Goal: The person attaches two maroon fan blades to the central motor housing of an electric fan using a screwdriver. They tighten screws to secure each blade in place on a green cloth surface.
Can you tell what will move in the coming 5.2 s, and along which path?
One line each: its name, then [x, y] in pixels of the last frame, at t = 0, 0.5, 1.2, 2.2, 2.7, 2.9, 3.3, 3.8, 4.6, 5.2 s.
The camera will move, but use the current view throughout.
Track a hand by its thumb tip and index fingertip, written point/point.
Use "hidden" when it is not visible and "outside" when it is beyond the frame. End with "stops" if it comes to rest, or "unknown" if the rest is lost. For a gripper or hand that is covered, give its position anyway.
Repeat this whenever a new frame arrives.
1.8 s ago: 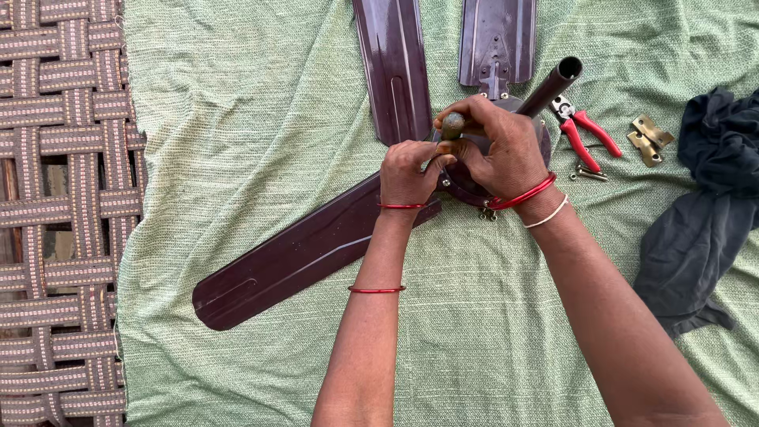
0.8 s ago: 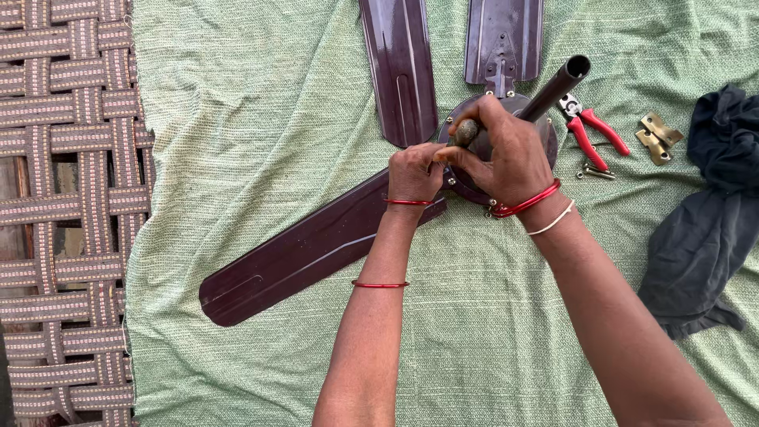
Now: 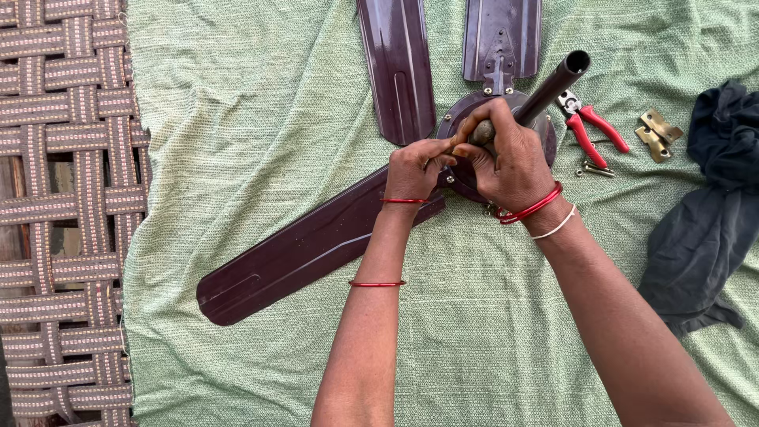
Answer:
green-handled screwdriver: [473, 140] [475, 139] [466, 147] [442, 136] [432, 138] [459, 123] [439, 136] [427, 152] [498, 192] [497, 242]
left hand: [448, 155]/[454, 140] [443, 166]/[443, 154] [445, 169]/[441, 159] [438, 169]/[436, 163] [437, 168]/[435, 165] [440, 169]/[439, 156] [440, 169]/[436, 158] [432, 169]/[431, 167] [432, 166]/[435, 157] [427, 164]/[427, 162]
right hand: [453, 145]/[471, 127] [456, 146]/[472, 127] [445, 155]/[468, 131] [436, 145]/[436, 122] [429, 147]/[432, 127] [431, 127]/[454, 117] [427, 151]/[433, 128] [426, 162]/[421, 141] [479, 199]/[484, 181] [441, 240]/[447, 224]

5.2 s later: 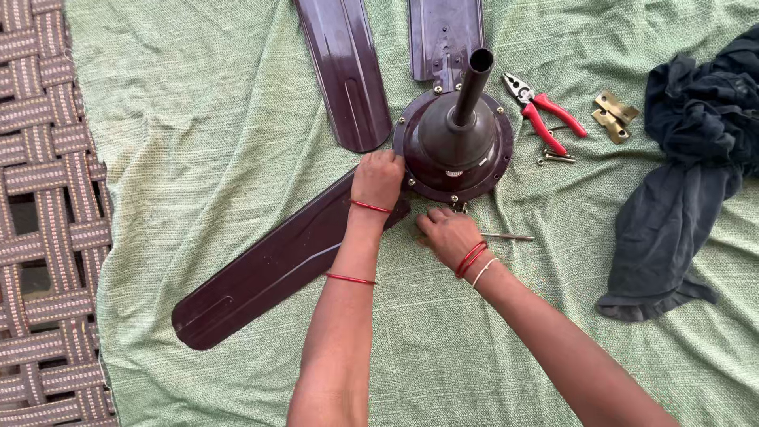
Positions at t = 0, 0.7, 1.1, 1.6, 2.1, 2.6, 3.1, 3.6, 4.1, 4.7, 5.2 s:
green-handled screwdriver: [472, 235] [457, 239] stops
maroon ceiling fan motor with rod and two blades: [453, 142] [454, 144] [451, 143] [450, 144] [450, 145] [450, 146] [450, 146] [451, 145] [467, 149] stops
small metal screw: hidden hidden hidden hidden hidden hidden hidden [390, 166] [411, 194] [410, 207] [416, 204]
left hand: [397, 166]/[396, 164] [394, 171]/[393, 167] [405, 164]/[393, 167] [400, 167]/[393, 164] [394, 177]/[393, 167] [414, 163]/[392, 168] [393, 175]/[394, 169] [387, 172]/[389, 156] [401, 191]/[409, 188] [410, 204]/[417, 199] [416, 201]/[420, 193]
right hand: [418, 239]/[423, 222] [433, 126]/[440, 114] [435, 127]/[440, 119] [434, 129]/[439, 121] [435, 130]/[440, 123] [437, 132]/[440, 125] [436, 132]/[439, 126] [438, 129]/[442, 113] [421, 213]/[421, 194] [417, 212]/[414, 201] [415, 215]/[419, 198]

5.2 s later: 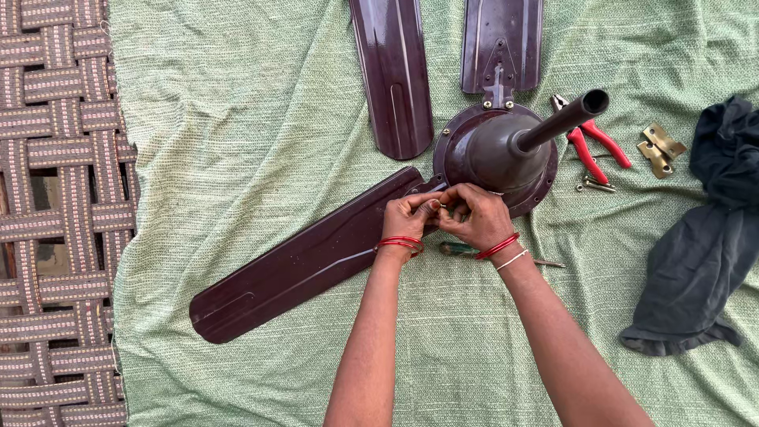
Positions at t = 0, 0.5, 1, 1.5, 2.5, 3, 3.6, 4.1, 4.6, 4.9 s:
maroon fan blade: [390, 57] [390, 57] [390, 57] [381, 44] [415, 122] [442, 220] [517, 297] [499, 266] [484, 264] [474, 261]
left hand: [439, 201]/[443, 194] [427, 189]/[428, 179] [400, 182]/[404, 177] [396, 193]/[405, 183] [393, 189]/[397, 177] [332, 189]/[347, 173] [415, 234]/[410, 232] [427, 243]/[420, 235] [414, 245]/[412, 240] [409, 236]/[405, 231]
right hand: [439, 217]/[446, 200] [452, 204]/[459, 194] [408, 145]/[426, 104] [397, 140]/[426, 112] [475, 214]/[467, 199] [541, 269]/[529, 254] [588, 289]/[587, 260] [516, 139]/[519, 124] [535, 127]/[529, 142] [554, 117]/[547, 135]

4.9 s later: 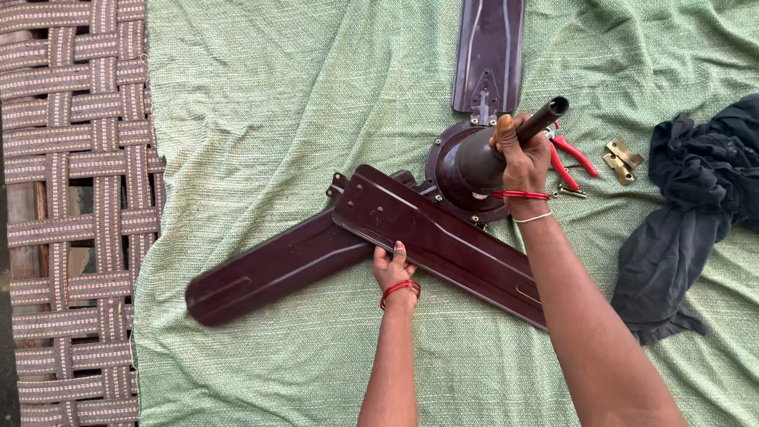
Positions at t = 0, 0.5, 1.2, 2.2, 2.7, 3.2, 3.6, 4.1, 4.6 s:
maroon fan blade: [448, 247] [425, 226] [463, 264] [593, 329] [600, 326] [607, 324] [606, 324] [592, 314] [594, 308]
dark navy cloth: [694, 202] [694, 202] [694, 202] [694, 202] [694, 202] [694, 202] [694, 202] [735, 183] [725, 194]
left hand: [399, 243]/[395, 239] [378, 211]/[376, 208] [404, 253]/[399, 253] [509, 281]/[508, 278] [539, 287]/[517, 260] [540, 280]/[533, 271] [523, 275]/[511, 260] stops
right hand: [503, 121]/[502, 138] [504, 114]/[500, 128] [451, 296]/[473, 239] [558, 350]/[580, 271] [611, 333]/[578, 301] [562, 330]/[619, 257] [544, 322]/[581, 250] [669, 263]/[688, 240] [538, 311]/[583, 249]

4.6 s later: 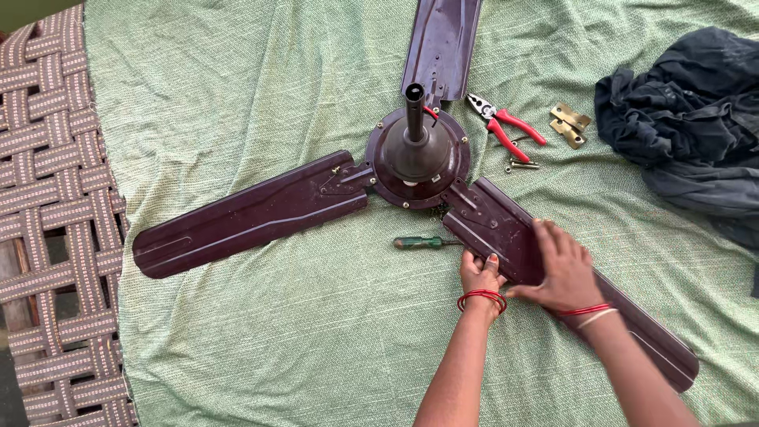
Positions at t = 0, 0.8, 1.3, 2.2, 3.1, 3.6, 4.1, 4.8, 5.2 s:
green-handled screwdriver: [440, 243] [417, 255] [404, 265] [407, 248] stops
small metal screw: hidden hidden hidden hidden hidden [447, 219] [478, 223] [457, 204] [452, 200]
small metal washer: hidden hidden hidden hidden hidden [419, 225] [445, 203] [447, 202] [420, 220]
left hand: [492, 255]/[483, 243] [405, 256]/[405, 251] [390, 276]/[401, 257] [435, 229]/[430, 222] [425, 224]/[421, 224] [426, 225]/[423, 223] [445, 202]/[441, 202] [444, 202]/[440, 203] [423, 221]/[422, 217]
right hand: [509, 292]/[540, 221] [519, 296]/[533, 219] [520, 295]/[534, 217] [505, 273]/[532, 211] [443, 220]/[439, 218] [447, 222]/[451, 217] [479, 224]/[482, 216] [460, 208]/[463, 197] [457, 205]/[458, 195]

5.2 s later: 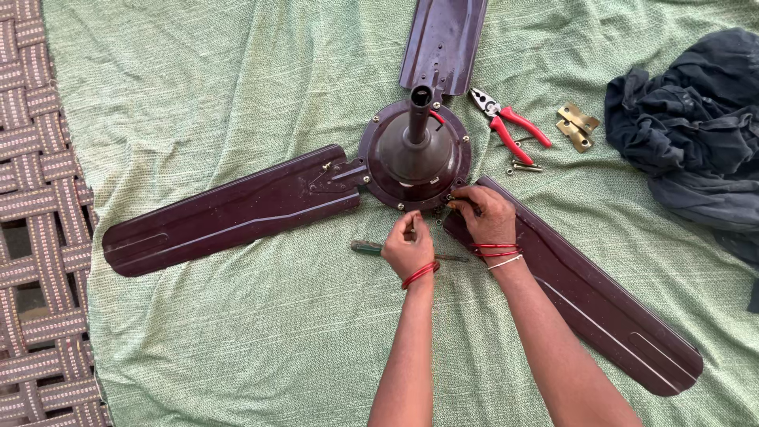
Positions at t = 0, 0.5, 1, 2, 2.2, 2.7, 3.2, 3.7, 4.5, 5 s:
green-handled screwdriver: [404, 253] [405, 252] [409, 250] [467, 240] [499, 240] [522, 224] [506, 212] [497, 207] [486, 195] [483, 190]
left hand: [418, 217]/[416, 211] [417, 258]/[422, 237] [420, 251]/[424, 246] [465, 228]/[464, 223] [489, 232]/[489, 227] [448, 211]/[441, 196] [457, 204]/[447, 188] stops
right hand: [455, 201]/[457, 190] [450, 203]/[450, 195] [454, 194]/[452, 191] [500, 268]/[497, 252] [547, 255]/[546, 240] [536, 230]/[564, 222] [515, 220]/[539, 210] [505, 219]/[525, 208] [490, 201]/[513, 182] [485, 188]/[508, 170]

